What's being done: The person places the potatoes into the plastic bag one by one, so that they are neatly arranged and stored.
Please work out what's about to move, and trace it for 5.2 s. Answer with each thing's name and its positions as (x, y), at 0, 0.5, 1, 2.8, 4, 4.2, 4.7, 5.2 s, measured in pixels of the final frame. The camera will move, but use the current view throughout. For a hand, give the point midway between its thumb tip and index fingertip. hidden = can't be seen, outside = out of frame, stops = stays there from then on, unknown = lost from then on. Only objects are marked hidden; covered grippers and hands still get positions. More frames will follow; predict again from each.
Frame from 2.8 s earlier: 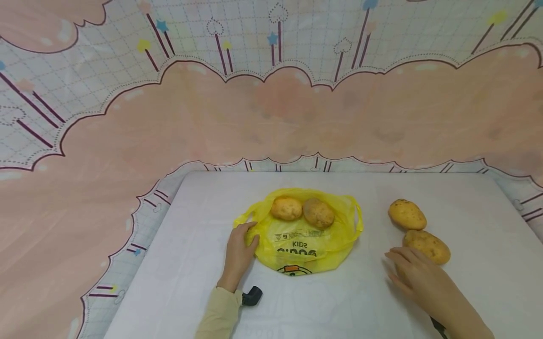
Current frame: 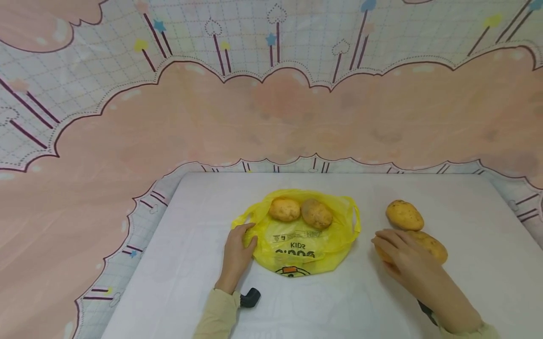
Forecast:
yellow potato: (389, 253) (376, 246) (365, 241) (322, 236) (296, 234) (292, 234) (288, 235) (283, 236)
right hand: (371, 253) (359, 246) (349, 242) (306, 239) (279, 237) (277, 237) (273, 238) (268, 239)

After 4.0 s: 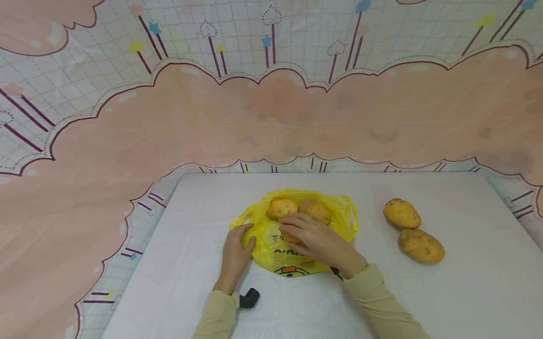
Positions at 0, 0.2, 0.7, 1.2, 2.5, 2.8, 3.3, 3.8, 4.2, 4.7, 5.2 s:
yellow potato: (294, 234) (290, 234) (286, 236) stops
right hand: (278, 238) (275, 237) (271, 239) (267, 239) (263, 239) (264, 239) (268, 239) (279, 238) (288, 238) (305, 237) (316, 237)

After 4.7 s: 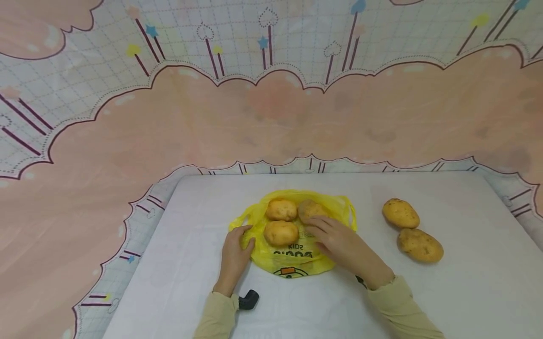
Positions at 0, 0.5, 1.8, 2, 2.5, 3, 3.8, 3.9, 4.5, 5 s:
right hand: (304, 238) (314, 237) (340, 239) (340, 237) (351, 238) (362, 237) (382, 237) (385, 237) (396, 243) (397, 246)

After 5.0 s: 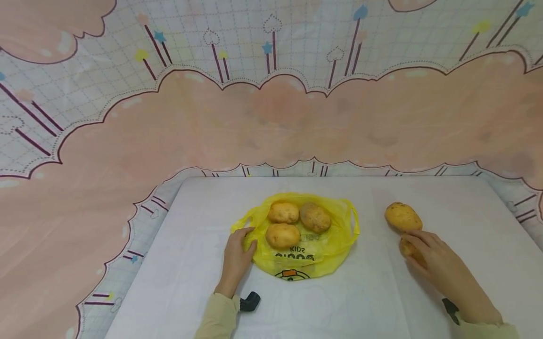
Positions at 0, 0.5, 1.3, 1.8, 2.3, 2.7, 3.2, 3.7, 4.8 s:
long brownish potato: (418, 249) (418, 249) (415, 248) (408, 241) (400, 234) (391, 227) (381, 219) (368, 217) (341, 221)
right hand: (400, 250) (400, 250) (391, 247) (389, 240) (380, 231) (372, 227) (363, 222) (349, 220) (323, 224)

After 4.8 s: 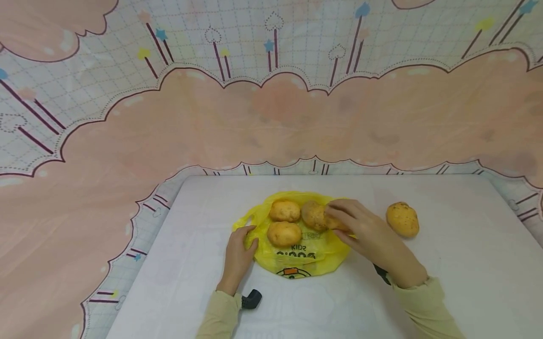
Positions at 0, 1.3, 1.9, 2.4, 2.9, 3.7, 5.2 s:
long brownish potato: (343, 218) (323, 232) (319, 236) stops
right hand: (324, 222) (304, 234) (299, 238) (301, 239) (302, 242) (301, 241) (327, 232)

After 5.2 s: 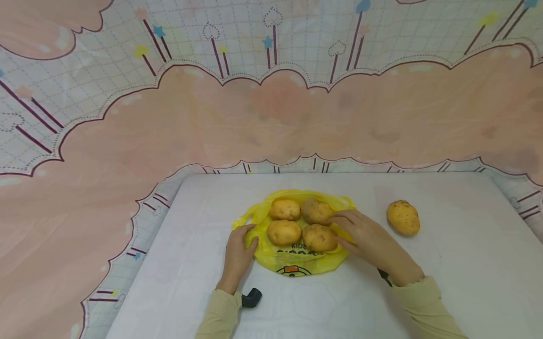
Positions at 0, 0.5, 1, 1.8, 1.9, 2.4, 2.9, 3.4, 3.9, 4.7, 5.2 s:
speckled yellow potato: (403, 218) (403, 218) (403, 218) (403, 218) (403, 218) (403, 218) (403, 218) (403, 218) (403, 217) (400, 217) (391, 213)
right hand: (327, 231) (339, 227) (349, 223) (364, 216) (366, 215) (373, 214) (378, 215) (384, 214) (388, 212) (385, 215) (377, 213)

